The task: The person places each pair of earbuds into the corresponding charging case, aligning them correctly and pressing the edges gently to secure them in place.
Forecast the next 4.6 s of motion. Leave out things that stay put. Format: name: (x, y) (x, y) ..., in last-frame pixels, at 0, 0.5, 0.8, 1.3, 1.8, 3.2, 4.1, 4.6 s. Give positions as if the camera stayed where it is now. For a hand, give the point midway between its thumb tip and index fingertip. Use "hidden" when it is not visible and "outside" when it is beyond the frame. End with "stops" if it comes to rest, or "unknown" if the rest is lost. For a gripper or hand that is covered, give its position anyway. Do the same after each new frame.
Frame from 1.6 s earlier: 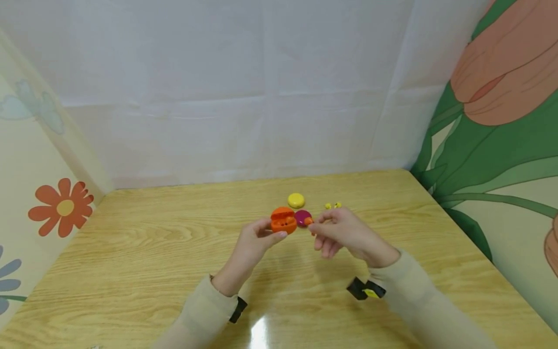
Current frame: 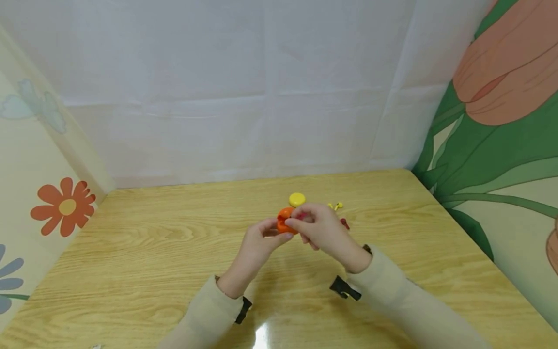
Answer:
orange charging case: (287, 221) (287, 221) (287, 223) (290, 221) (289, 220) (273, 223) (261, 232) (252, 232)
left hand: (296, 229) (297, 231) (298, 233) (297, 230) (295, 229) (277, 225) (260, 233) (251, 234)
right hand: (292, 226) (291, 227) (283, 223) (297, 209) (302, 203) (284, 221) (271, 228) (262, 231)

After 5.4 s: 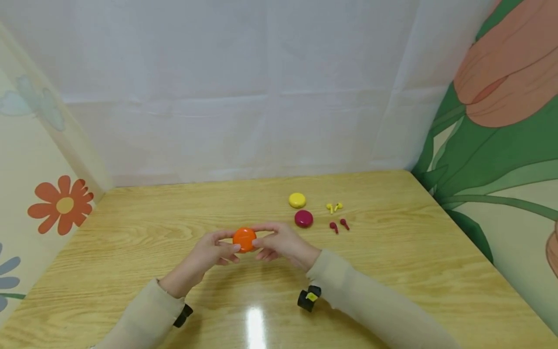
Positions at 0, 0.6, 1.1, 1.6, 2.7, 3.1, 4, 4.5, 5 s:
orange charging case: (244, 239) (240, 243) (235, 248) (232, 251) stops
left hand: (244, 244) (238, 248) (234, 253) (231, 257) (229, 258) (229, 258) (221, 258) (223, 253) (241, 245)
right hand: (254, 237) (249, 243) (245, 248) (241, 252) (241, 255) (241, 255) (244, 254) (258, 246) (278, 233)

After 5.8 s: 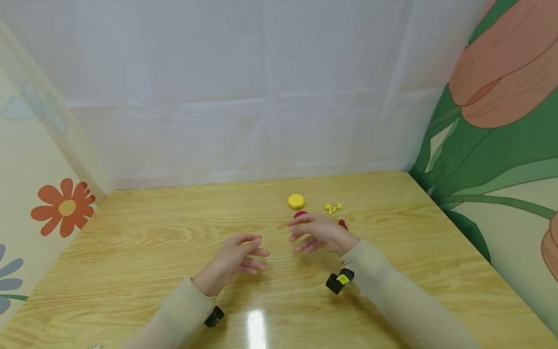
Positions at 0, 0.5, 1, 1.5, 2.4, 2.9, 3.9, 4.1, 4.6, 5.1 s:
left hand: (263, 241) (274, 239) (286, 231) (293, 228) (296, 223) (299, 222) (301, 221) (301, 223) stops
right hand: (295, 227) (305, 223) (311, 217) (315, 216) (315, 217) (311, 220) (311, 219) (312, 221) (312, 221) (310, 216)

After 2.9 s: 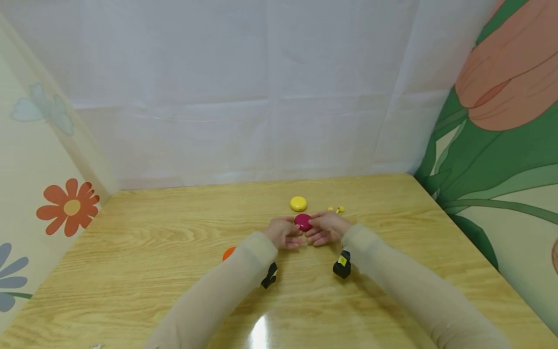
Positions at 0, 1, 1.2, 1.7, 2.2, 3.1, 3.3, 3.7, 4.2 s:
magenta charging case: (303, 222) (304, 221) (304, 223) (303, 224) (300, 221) (294, 224) (293, 225) stops
right hand: (313, 222) (313, 222) (314, 223) (314, 223) (311, 218) (304, 220) (304, 221) stops

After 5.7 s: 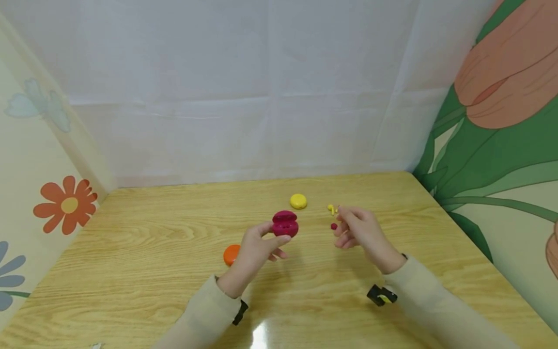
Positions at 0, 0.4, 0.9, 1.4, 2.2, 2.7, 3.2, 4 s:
right hand: (342, 215) (344, 220) (345, 227) (348, 228) (341, 234) (337, 236) stops

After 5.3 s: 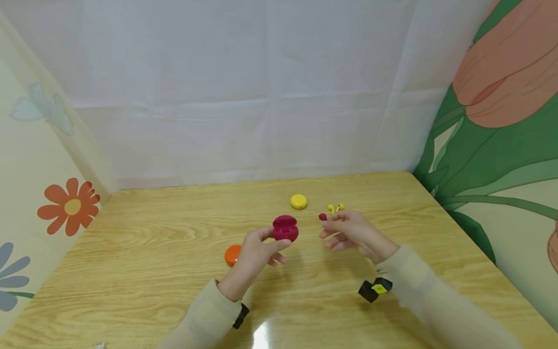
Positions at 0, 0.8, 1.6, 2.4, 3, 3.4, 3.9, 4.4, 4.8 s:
magenta earbud: (323, 217) (309, 217) (294, 223) (288, 225) (285, 227) (285, 226) (285, 225) hidden hidden
right hand: (327, 225) (313, 226) (299, 230) (293, 234) (292, 232) (293, 232) (291, 233) (301, 227) (326, 222)

